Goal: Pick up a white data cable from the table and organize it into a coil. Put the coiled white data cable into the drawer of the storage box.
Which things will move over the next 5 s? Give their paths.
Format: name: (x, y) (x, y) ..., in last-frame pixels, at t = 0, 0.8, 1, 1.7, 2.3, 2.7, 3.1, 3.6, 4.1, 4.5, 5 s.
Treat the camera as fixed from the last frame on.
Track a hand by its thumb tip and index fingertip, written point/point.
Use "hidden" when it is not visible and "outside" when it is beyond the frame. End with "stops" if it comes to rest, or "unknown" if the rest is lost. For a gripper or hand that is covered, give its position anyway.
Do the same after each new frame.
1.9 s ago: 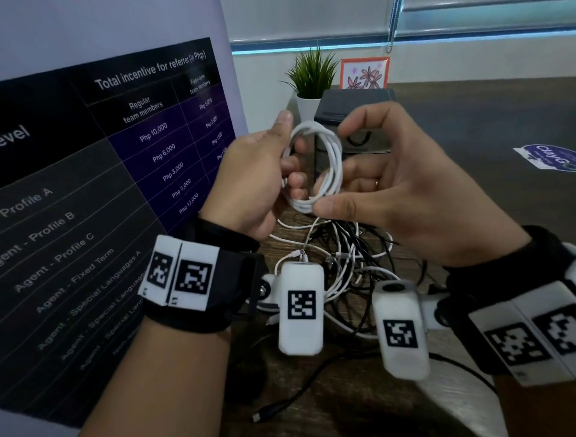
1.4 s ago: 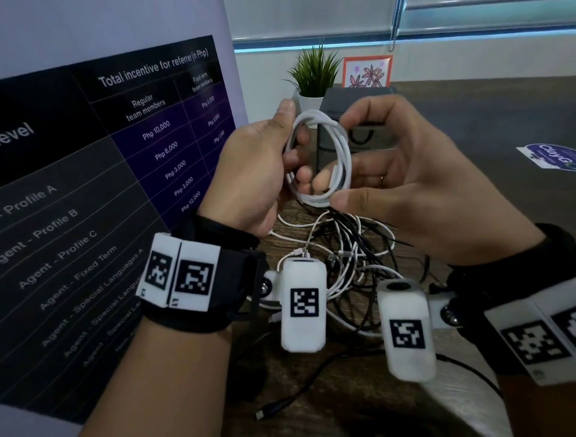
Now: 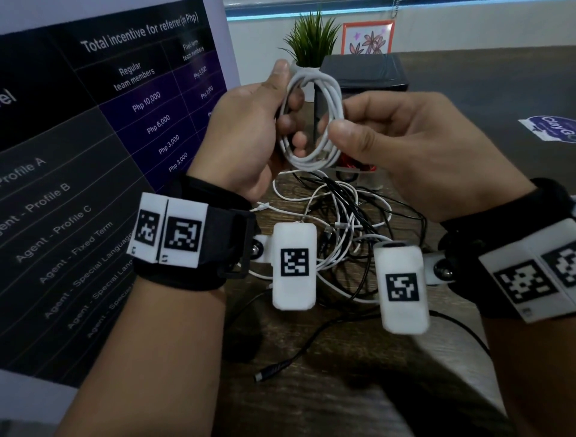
coiled white data cable: (312, 120) (322, 125) (328, 127) (367, 117) (373, 107) (384, 108) (409, 128) (418, 126) (408, 129) (392, 121) (356, 164)
tangle of black and white cables: (338, 225) (338, 225) (338, 225) (338, 225) (338, 225) (338, 225) (338, 225) (333, 228) (338, 225) (347, 236) (346, 238)
left hand: (287, 63)/(300, 106) (293, 69)/(305, 112) (300, 67)/(311, 115) (313, 146)/(332, 108) (353, 126)/(361, 98) (329, 134)/(334, 103) (307, 137)/(315, 119) (405, 343)/(400, 320) (332, 283)/(352, 280) (304, 233)/(318, 243) (321, 168)/(318, 153)
right hand: (330, 131)/(313, 132) (347, 138)/(325, 154) (349, 102)/(342, 155) (387, 79)/(376, 118) (388, 75)/(375, 114) (409, 74)/(396, 96) (426, 100)/(423, 93) (435, 103)/(430, 108) (427, 108)/(422, 112) (407, 94)/(402, 103) (359, 146)/(357, 130)

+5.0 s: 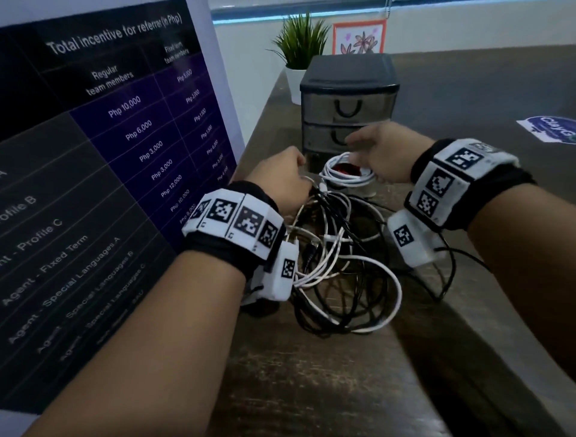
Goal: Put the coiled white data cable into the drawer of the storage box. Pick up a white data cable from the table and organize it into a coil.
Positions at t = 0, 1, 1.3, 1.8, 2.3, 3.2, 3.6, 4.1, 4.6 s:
coiled white data cable: (346, 170) (336, 166) (329, 171) (326, 175) (328, 174) (319, 165) (322, 167) (329, 169) (329, 169)
tangle of black and white cables: (335, 252) (336, 274) (333, 274) (333, 272) (334, 273) (332, 273) stops
small gray drawer storage box: (347, 117) (347, 117) (347, 117) (347, 117) (347, 117) (331, 117) stops
left hand: (308, 176)/(305, 159) (304, 193)/(313, 188) (304, 195)/(314, 185) (308, 192)/(302, 186) (303, 197)/(300, 185) (301, 199)/(306, 187) (304, 194)/(305, 184) (299, 160)/(304, 149) (301, 225)/(301, 223)
right hand: (348, 151)/(346, 134) (346, 153)/(352, 163) (340, 152)/(357, 160) (333, 170)/(338, 165) (349, 157)/(351, 159) (332, 178)/(337, 173) (342, 161)/(349, 172) (345, 104)/(336, 117) (325, 230)/(358, 239)

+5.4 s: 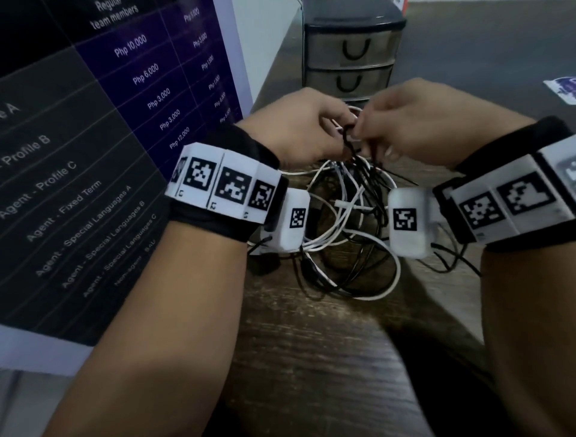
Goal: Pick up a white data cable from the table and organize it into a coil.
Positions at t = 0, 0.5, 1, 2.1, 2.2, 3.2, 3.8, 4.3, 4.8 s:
tangle of black and white cables: (342, 207) hidden hidden (341, 191) (340, 182) (347, 200) (361, 194) (347, 191) (343, 191)
black data cable: (353, 144) hidden hidden (395, 60) (403, 50) (363, 100) (454, 84) (436, 89) (383, 161)

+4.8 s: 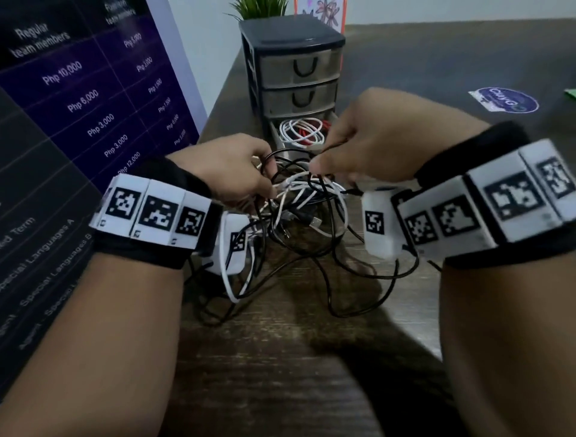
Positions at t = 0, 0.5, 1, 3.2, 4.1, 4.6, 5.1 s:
tangle of black and white cables: (292, 207) (292, 190) (298, 222) (278, 193) hidden hidden hidden
black data cable: (324, 176) (338, 65) (313, 121) (347, 189) hidden hidden hidden
left hand: (280, 190)/(275, 176) (272, 194)/(278, 173) (333, 147)/(330, 167) (283, 109)/(286, 114) unknown
right hand: (302, 165)/(327, 172) outside/(371, 25) (302, 47)/(318, 100) (327, 81)/(336, 99) unknown

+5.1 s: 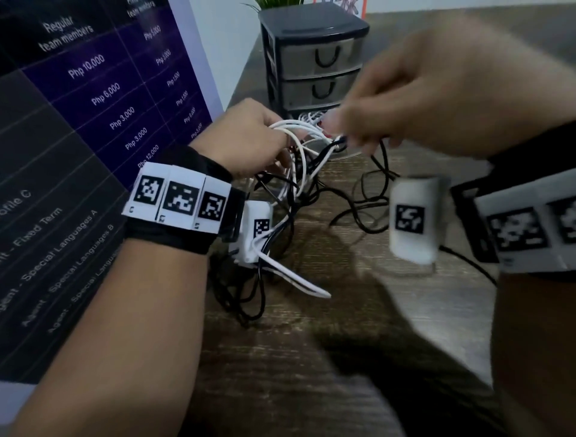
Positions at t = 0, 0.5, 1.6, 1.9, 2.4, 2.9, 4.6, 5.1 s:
tangle of black and white cables: hidden (288, 173) hidden hidden hidden (292, 165) (301, 171) (298, 167)
black data cable: hidden (347, 213) hidden hidden (356, 171) stops
loose white data cable: hidden hidden hidden hidden hidden (315, 144) (351, 105) (350, 71)

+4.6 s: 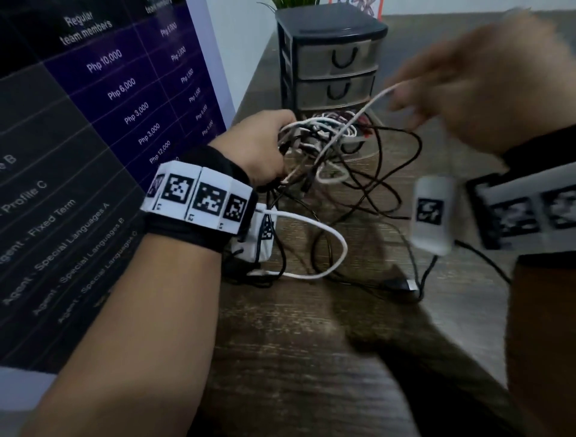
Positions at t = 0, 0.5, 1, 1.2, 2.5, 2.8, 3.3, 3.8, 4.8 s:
tangle of black and white cables: (315, 171) (313, 167) (308, 167) (308, 164) (308, 159) (301, 154) (292, 173) (314, 200) (331, 226)
loose white data cable: (369, 106) (373, 72) (350, 172) (350, 172) (400, 158) (392, 142) (355, 188) (360, 182) (364, 158)
left hand: (298, 162)/(299, 146) (301, 141)/(303, 134) (291, 149)/(294, 139) (287, 141)/(295, 135) (295, 151)/(313, 119) (304, 83)/(317, 57) (294, 86)/(301, 69) (330, 169)/(309, 190) (349, 199)/(354, 177)
right hand: (384, 86)/(382, 93) (388, 39)/(380, 43) (403, 48)/(393, 82) (360, 143)/(357, 140) (405, 95)/(416, 70) (397, 121)/(390, 97) (375, 161)/(340, 142) (365, 117)/(350, 123) (355, 135)/(358, 138)

